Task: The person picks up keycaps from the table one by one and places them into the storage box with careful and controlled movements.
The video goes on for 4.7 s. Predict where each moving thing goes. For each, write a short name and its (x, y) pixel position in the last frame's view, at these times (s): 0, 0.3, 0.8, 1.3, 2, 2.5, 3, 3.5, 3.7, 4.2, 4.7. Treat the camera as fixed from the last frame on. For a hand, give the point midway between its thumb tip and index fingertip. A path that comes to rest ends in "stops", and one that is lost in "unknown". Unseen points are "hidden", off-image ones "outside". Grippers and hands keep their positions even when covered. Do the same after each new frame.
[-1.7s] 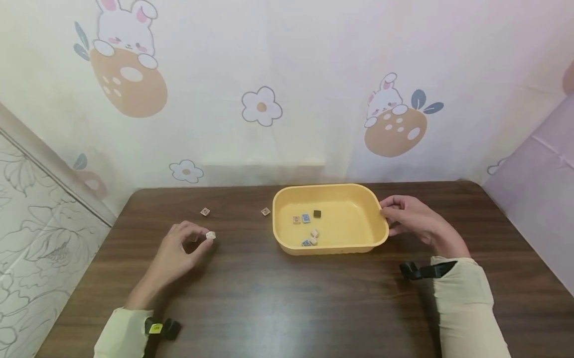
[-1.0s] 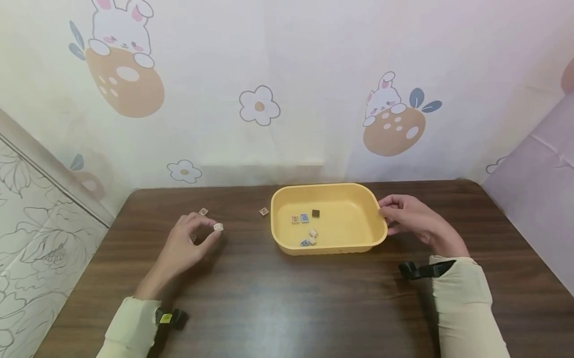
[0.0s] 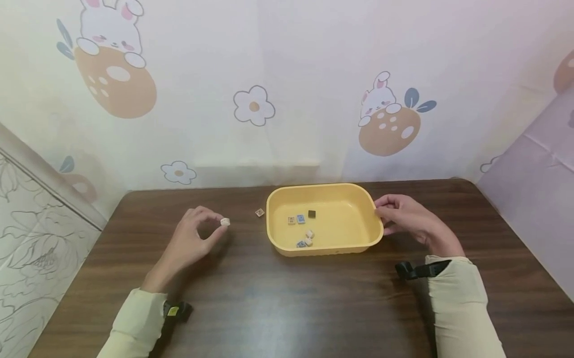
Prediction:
small cream keycap: (225, 222) (229, 220) (238, 214) (246, 210) (258, 207) (269, 204) (279, 202) (291, 203) (294, 204) (299, 203) hidden
left hand: (233, 227) (236, 224) (246, 219) (254, 215) (266, 211) (278, 210) (288, 206) (300, 208) (303, 208) (308, 208) (312, 209)

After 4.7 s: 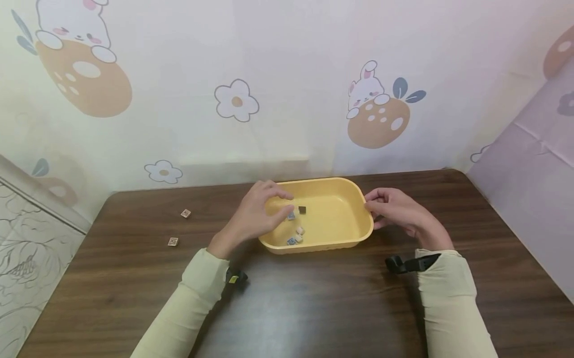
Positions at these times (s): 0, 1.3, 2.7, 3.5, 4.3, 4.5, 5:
left hand: (301, 206) (265, 206) (219, 220) (190, 236) (183, 244) stops

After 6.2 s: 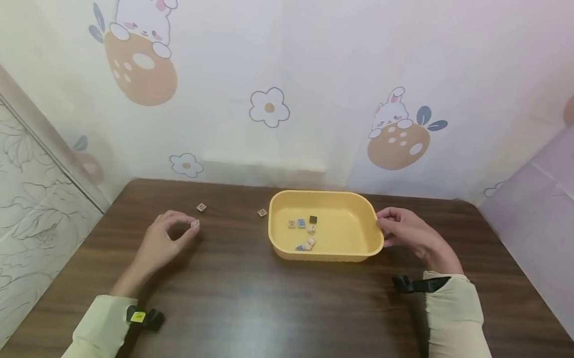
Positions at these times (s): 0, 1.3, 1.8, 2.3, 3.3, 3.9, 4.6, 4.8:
small patterned beige keycap: (195, 224) (212, 212) (227, 209) (238, 210) (256, 210) (264, 208) (271, 210) (272, 210)
left hand: (205, 227) (221, 216) (236, 214) (246, 215) (265, 215) (275, 214) (282, 215) (282, 215)

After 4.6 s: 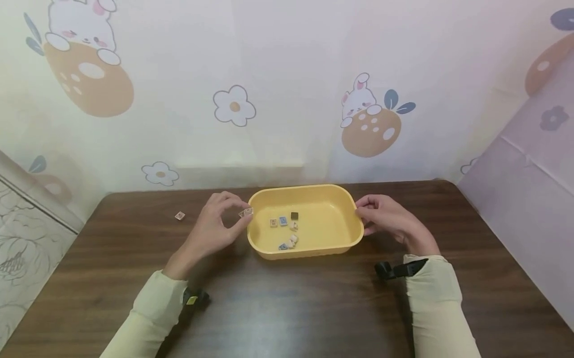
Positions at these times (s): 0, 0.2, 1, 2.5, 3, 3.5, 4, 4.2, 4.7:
small patterned beige keycap: (248, 212) (249, 211) (266, 210) (280, 242) stops
left hand: (259, 215) (260, 215) (276, 213) (281, 214) (263, 205) (252, 206) (251, 208) (251, 212) (251, 217)

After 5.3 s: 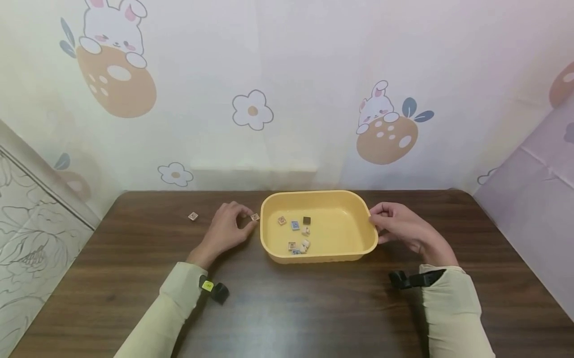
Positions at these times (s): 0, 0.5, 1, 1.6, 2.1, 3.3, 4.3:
small patterned beige keycap: (255, 217) (253, 219) (253, 217) (251, 211) (251, 208) (263, 207) (288, 210)
left hand: (262, 222) (261, 223) (261, 221) (259, 215) (259, 212) (272, 211) (295, 214)

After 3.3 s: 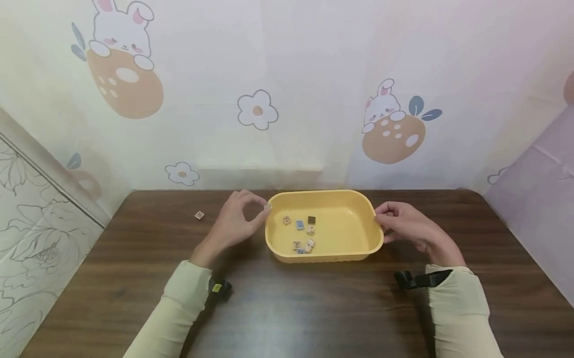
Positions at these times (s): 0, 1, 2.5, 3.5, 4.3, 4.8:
small patterned beige keycap: (268, 207) (292, 210) (313, 214) (297, 239) stops
left hand: (276, 210) (299, 213) (321, 218) (320, 217) (311, 212) (292, 206)

